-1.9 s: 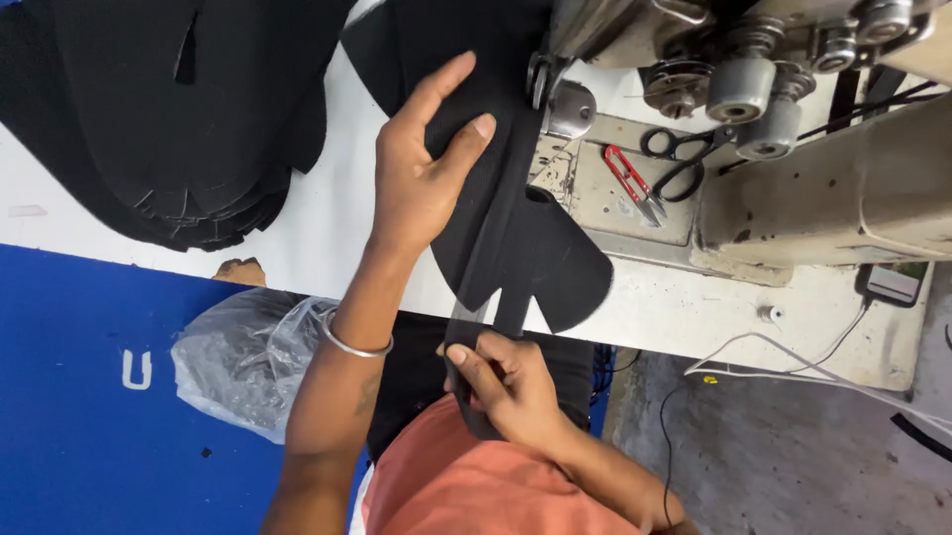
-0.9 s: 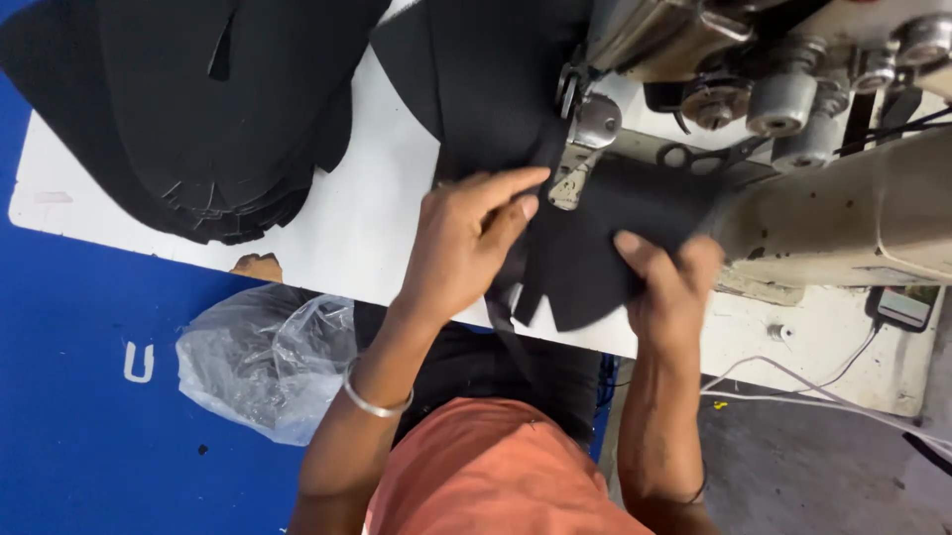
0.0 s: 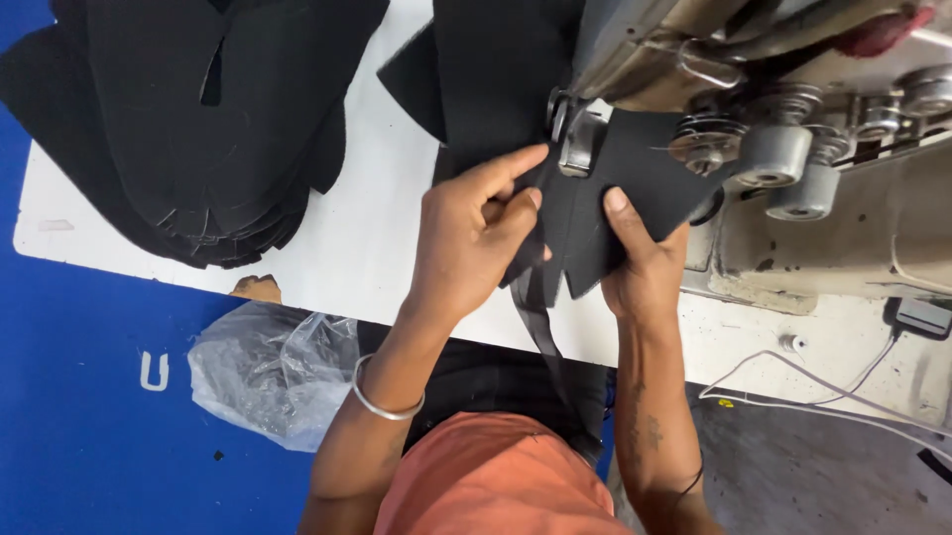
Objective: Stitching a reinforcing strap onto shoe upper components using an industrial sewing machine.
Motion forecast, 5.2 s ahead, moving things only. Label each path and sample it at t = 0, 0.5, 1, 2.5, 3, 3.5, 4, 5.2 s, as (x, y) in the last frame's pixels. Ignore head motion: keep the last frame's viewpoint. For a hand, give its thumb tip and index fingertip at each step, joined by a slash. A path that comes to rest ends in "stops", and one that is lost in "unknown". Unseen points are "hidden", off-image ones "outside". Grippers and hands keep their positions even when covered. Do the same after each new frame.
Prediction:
black reinforcing strap: (530, 297) (541, 290) (537, 291) (521, 262) (525, 278) (527, 280) (548, 256) (505, 274)
black shoe upper piece: (562, 201) (572, 180) (572, 163) (543, 139) (560, 186) (548, 184) (502, 141) (458, 165)
left hand: (541, 197)/(549, 149) (544, 194)/(550, 150) (544, 178)/(552, 143) (527, 180)/(547, 143) (534, 192)/(557, 146) (547, 186)/(561, 148) (549, 214)/(559, 158) (478, 390)/(509, 328)
right hand: (613, 197)/(628, 161) (588, 199)/(608, 167) (562, 195)/(572, 183) (641, 118)/(644, 124) (600, 201)/(596, 207) (578, 197)/(572, 212) (530, 217)/(534, 197) (506, 210)/(491, 225)

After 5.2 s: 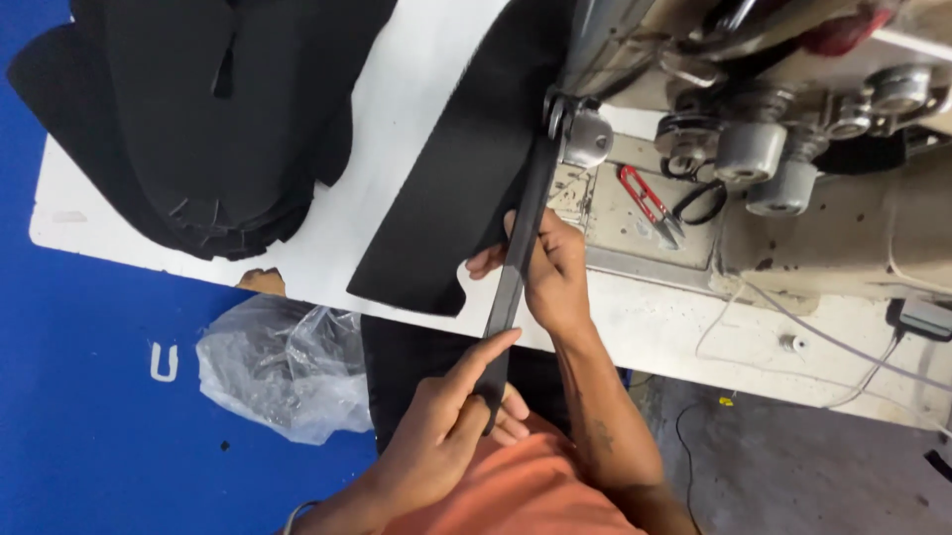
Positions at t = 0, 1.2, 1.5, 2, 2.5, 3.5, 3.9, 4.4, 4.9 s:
black reinforcing strap: (512, 282) (513, 256) (513, 254) (516, 221) (558, 210) (544, 304) (528, 284) (529, 273) (514, 329)
black shoe upper piece: (469, 171) (503, 164) (502, 170) (500, 124) (542, 63) hidden hidden hidden hidden
black shoe upper piece: (220, 116) (220, 116) (220, 116) (220, 116) (212, 75) (525, 217) (541, 212) (546, 192) (540, 198)
left hand: (482, 398)/(514, 337) (530, 120)/(507, 34) (523, 102)/(531, 74) (528, 54)/(528, 8) (211, 31)/(125, 20) (536, 219)/(519, 164) (525, 193)/(514, 145) (546, 141)/(526, 88) (542, 205)/(540, 190)
right hand: (514, 219)/(500, 232) (496, 319)/(495, 325) (497, 313)/(497, 321) (497, 301)/(498, 307) (529, 285)/(532, 284) (525, 453)/(525, 451) (493, 429)/(505, 435) (499, 387)/(499, 385) (510, 376)/(509, 382)

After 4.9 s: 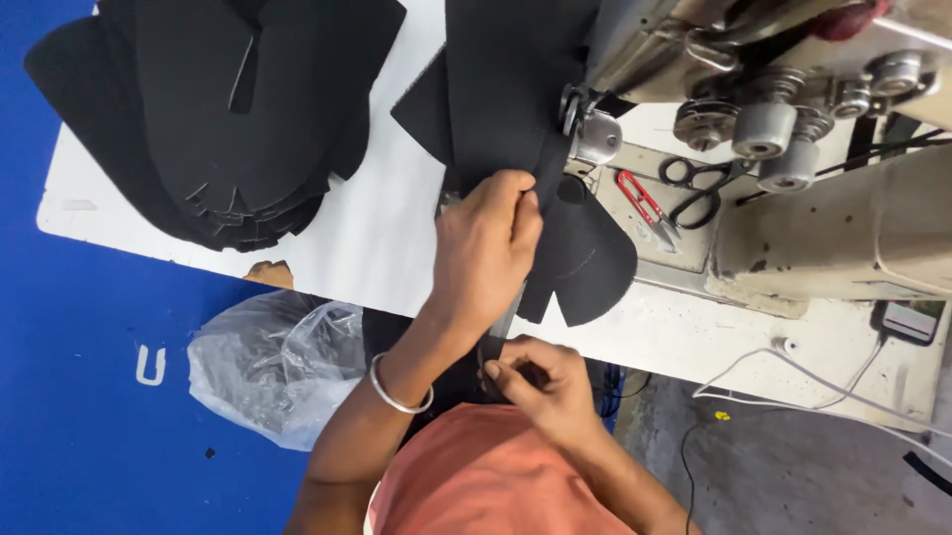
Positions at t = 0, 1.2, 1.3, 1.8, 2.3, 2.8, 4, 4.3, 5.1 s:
black reinforcing strap: (504, 315) (521, 290) (535, 292) (552, 281) (541, 265) (525, 268) (528, 254) (534, 258) (552, 260)
black shoe upper piece: (528, 186) (562, 205) (570, 195) (581, 181) (577, 180) (565, 179) (560, 191) (558, 191) (526, 159)
left hand: (530, 194)/(528, 180) (542, 205)/(554, 172) (545, 218)/(555, 183) (548, 206)/(554, 170) (541, 198)/(552, 161) (533, 195)/(542, 158) (538, 190)/(553, 156) (545, 194)/(559, 159) (554, 227)/(562, 173)
right hand: (501, 365)/(500, 371) (639, 205)/(644, 184) (614, 217)/(624, 192) (569, 223)/(599, 199) (535, 237)/(546, 212) (555, 337)/(548, 320) (595, 231)/(597, 225) (585, 224)/(583, 219) (540, 239)/(532, 212)

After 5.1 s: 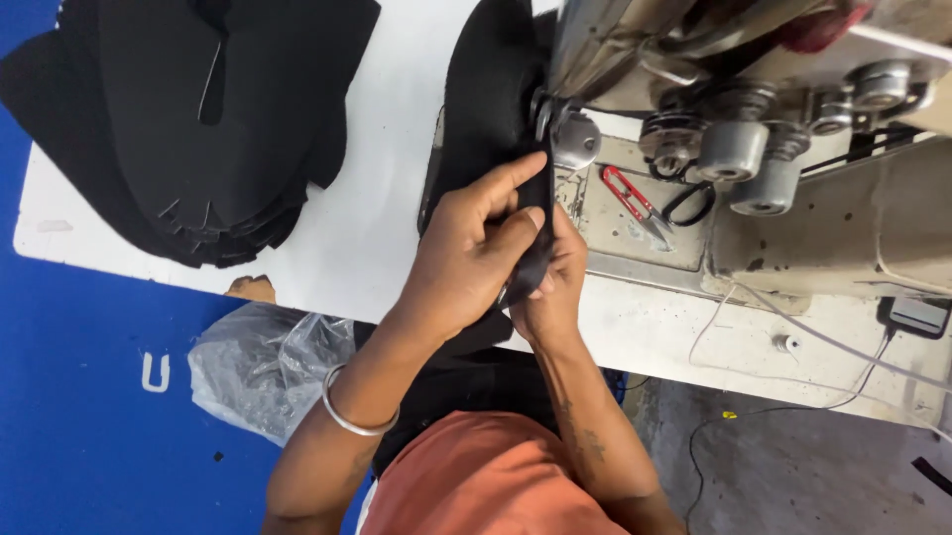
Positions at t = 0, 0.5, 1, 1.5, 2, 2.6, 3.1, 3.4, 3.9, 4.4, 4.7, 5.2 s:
black reinforcing strap: (535, 253) (515, 242) (516, 211) (507, 285) (521, 226) (522, 219) (522, 181) (510, 225) (533, 286) (542, 268) (538, 231) (551, 230)
black shoe upper piece: (491, 149) (475, 135) (461, 131) (445, 167) (445, 167) (482, 177) (478, 137) (467, 102) stops
left hand: (536, 217)/(543, 159) (523, 204)/(539, 156) (507, 189)/(536, 142) (503, 418)/(527, 389) (451, 214)/(425, 163) (504, 113)/(491, 70) (510, 56)/(502, 5) (475, 90)/(447, 61) (540, 182)/(535, 150) (541, 231)/(545, 192) (524, 294)/(523, 266) (549, 200)/(535, 184)
right hand: (524, 229)/(516, 201) (497, 206)/(491, 192) (511, 209)/(495, 216) (509, 215)/(486, 220) (524, 253)/(504, 267) (512, 268)/(498, 291) (515, 219)/(500, 243) (479, 291)/(476, 301) (532, 392)/(517, 382) unknown

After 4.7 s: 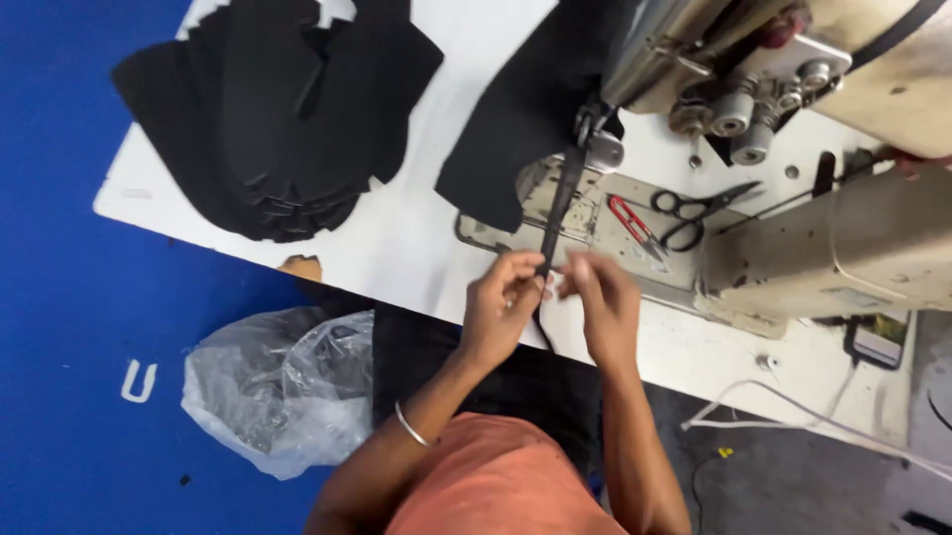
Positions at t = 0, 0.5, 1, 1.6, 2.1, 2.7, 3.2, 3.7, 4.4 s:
black reinforcing strap: (553, 230) (566, 224) (561, 217) (552, 270) (549, 289) (551, 291) (561, 281) (574, 218) (544, 213)
left hand: (539, 281)/(539, 260) (568, 194)/(558, 181) (552, 188)/(552, 170) (548, 265)/(565, 239) (548, 316)/(558, 300) (556, 413)/(564, 409) (544, 461)/(565, 466) (535, 419)/(557, 408) (462, 53)/(442, 40)
right hand: (581, 270)/(573, 269) (571, 231)/(566, 225) (562, 238)/(562, 228) (543, 337)/(542, 335) (576, 448)/(564, 446) outside (563, 285)/(558, 276) (565, 184)/(569, 203) (517, 253)/(514, 263)

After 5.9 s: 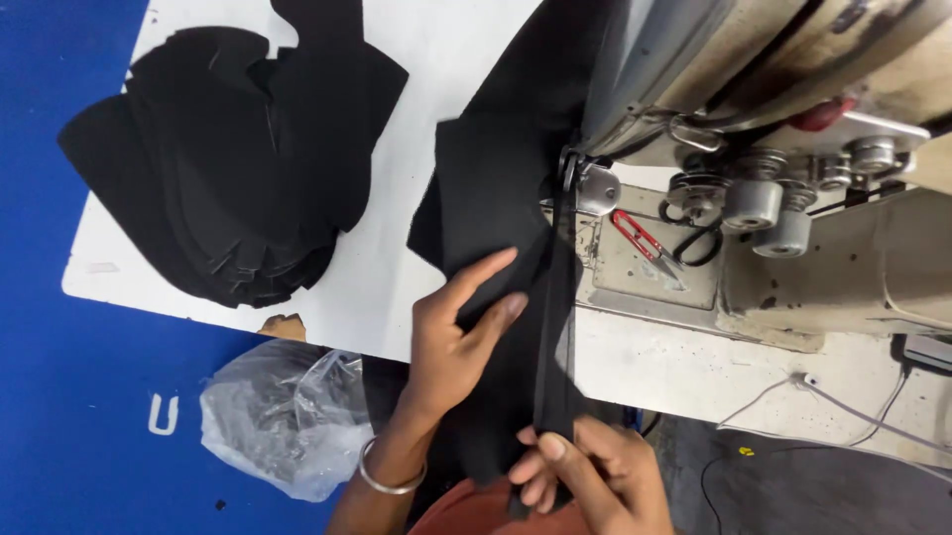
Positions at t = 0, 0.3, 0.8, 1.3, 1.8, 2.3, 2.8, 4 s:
black reinforcing strap: (553, 334) (549, 326) (542, 327) (516, 305) (523, 300) (553, 251) (537, 303) hidden
black shoe upper piece: (506, 282) (529, 280) (530, 281) (531, 260) (538, 239) (539, 223) (531, 221) (575, 190)
left hand: (519, 298)/(510, 252) (531, 238)/(518, 194) (528, 243)/(515, 200) (523, 215)/(511, 172) (520, 184)/(494, 133) (556, 248)/(540, 221) (528, 249)/(540, 229) (641, 256)/(656, 229)
right hand: (550, 444)/(526, 441) (536, 459)/(506, 465) (516, 437)/(491, 461) (471, 417)/(450, 434) (494, 395)/(475, 414) (511, 394)/(491, 414) (518, 387)/(502, 407) (676, 310)/(671, 303)

